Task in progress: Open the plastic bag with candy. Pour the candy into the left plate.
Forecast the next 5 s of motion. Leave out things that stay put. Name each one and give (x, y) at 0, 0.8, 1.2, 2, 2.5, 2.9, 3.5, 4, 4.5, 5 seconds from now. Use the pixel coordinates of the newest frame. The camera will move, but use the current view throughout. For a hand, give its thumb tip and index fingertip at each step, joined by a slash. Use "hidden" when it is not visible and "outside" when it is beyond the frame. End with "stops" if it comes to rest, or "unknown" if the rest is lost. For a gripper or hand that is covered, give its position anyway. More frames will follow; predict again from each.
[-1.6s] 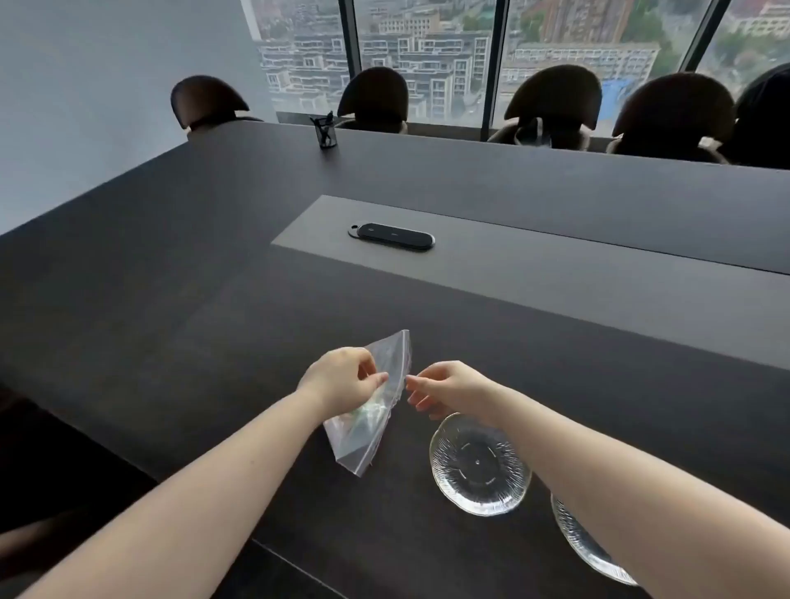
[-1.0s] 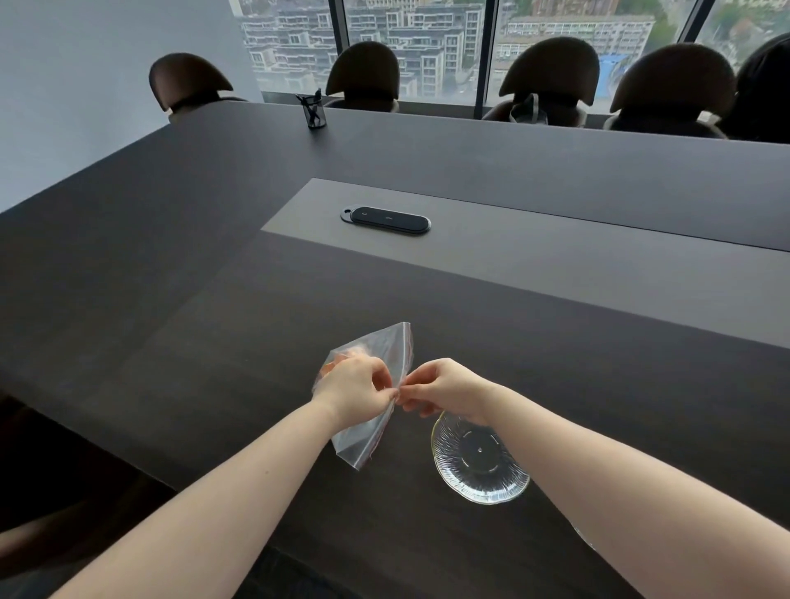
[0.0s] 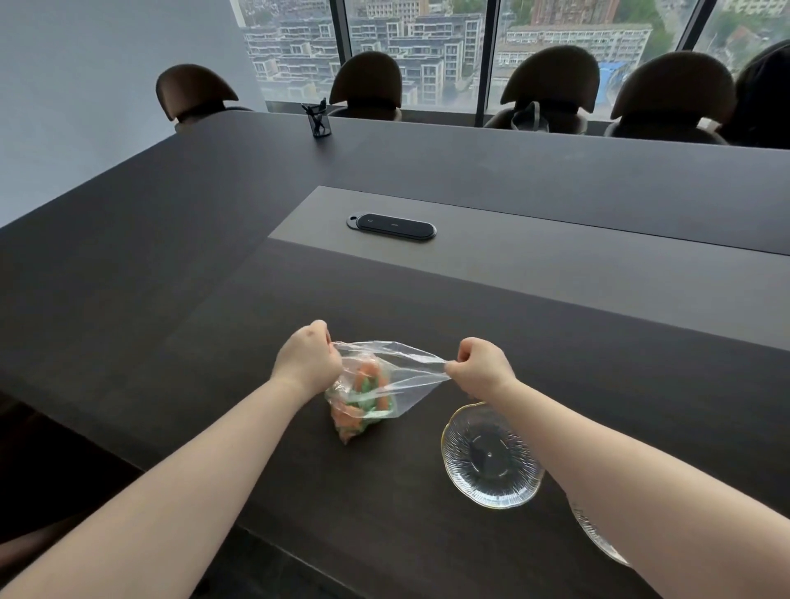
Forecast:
clear plastic zip bag: (374, 385) (503, 348) (563, 352) (527, 388) (534, 435) (541, 428) (566, 417) (553, 409) (565, 398) (599, 410)
left hand: (327, 342)/(325, 346) (451, 252)/(458, 255) (517, 251)/(526, 253) (454, 356)/(455, 358) (458, 425)/(456, 432) (485, 410)/(475, 381) (488, 417)/(505, 372) (481, 396)/(499, 399) (482, 384)/(502, 392) (518, 375)/(530, 377)
right hand: (452, 365)/(463, 367) (516, 358)/(510, 364) (565, 366)/(538, 372) (591, 366)/(594, 382) (583, 390)/(611, 391) (574, 377)/(605, 383) (570, 360)/(610, 366) (581, 351)/(629, 358) (607, 344)/(657, 353) (663, 370)/(705, 383)

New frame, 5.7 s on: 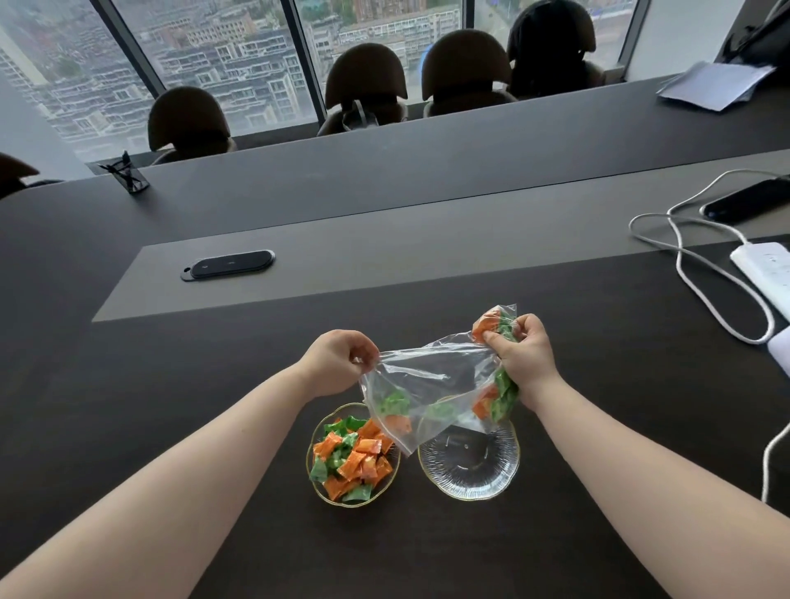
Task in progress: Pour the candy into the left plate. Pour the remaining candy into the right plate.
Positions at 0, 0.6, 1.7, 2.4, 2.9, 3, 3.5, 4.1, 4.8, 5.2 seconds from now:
clear plastic zip bag: (441, 384) (493, 396) (473, 396) (465, 386) (461, 389) (462, 391) (470, 389) (470, 374) (347, 350) (257, 390)
left hand: (367, 364)/(379, 363) (431, 390)/(440, 386) (490, 334)/(479, 314) (449, 358)/(446, 352) (430, 376)/(427, 363) (426, 377)/(423, 362) (419, 378)/(422, 358) (405, 350)/(407, 342) (229, 320)/(221, 315) (111, 349)/(99, 353)
right hand: (486, 334)/(511, 334) (538, 342)/(570, 342) (478, 355)/(478, 298) (517, 392)/(523, 382) (520, 393)/(521, 378) (520, 385)/(524, 373) (520, 378)/(528, 369) (515, 356)/(522, 346) (360, 309)/(360, 299) (226, 327)/(234, 326)

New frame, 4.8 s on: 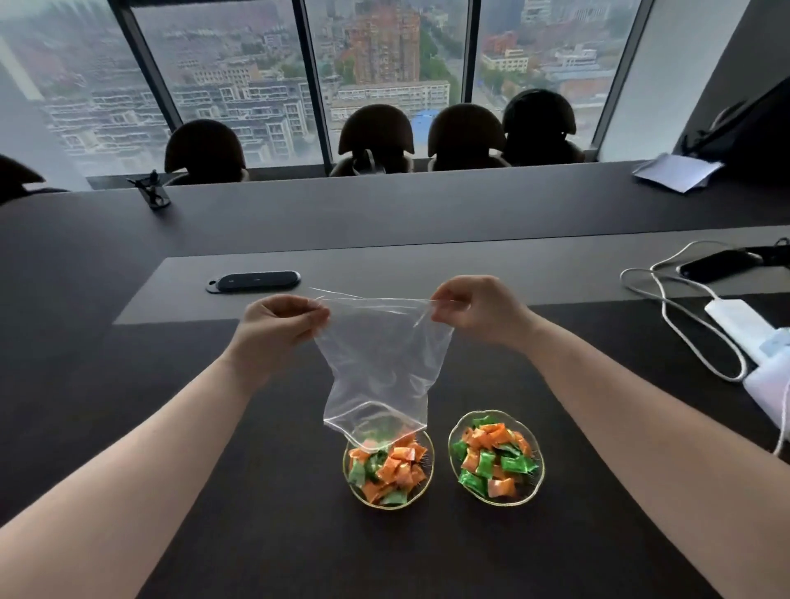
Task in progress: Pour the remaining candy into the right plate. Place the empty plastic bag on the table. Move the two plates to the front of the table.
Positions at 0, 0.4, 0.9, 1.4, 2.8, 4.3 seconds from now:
clear plastic zip bag: (380, 364) (287, 398) (286, 431) (294, 443) (251, 408) (251, 408)
gold-rimmed glass plate: (388, 462) (388, 462) (388, 462) (388, 462) (392, 426) (414, 278)
gold-rimmed glass plate: (496, 458) (496, 458) (496, 458) (496, 458) (490, 420) (490, 274)
left hand: (326, 313)/(322, 308) (201, 334)/(193, 336) (231, 356)/(207, 337) (261, 366)/(261, 359) (349, 419)/(361, 418) (392, 294)/(392, 293)
right hand: (435, 314)/(434, 306) (308, 323)/(312, 323) (307, 343)/(308, 325) (340, 345)/(340, 338) (527, 413)/(522, 411) (511, 286)/(514, 288)

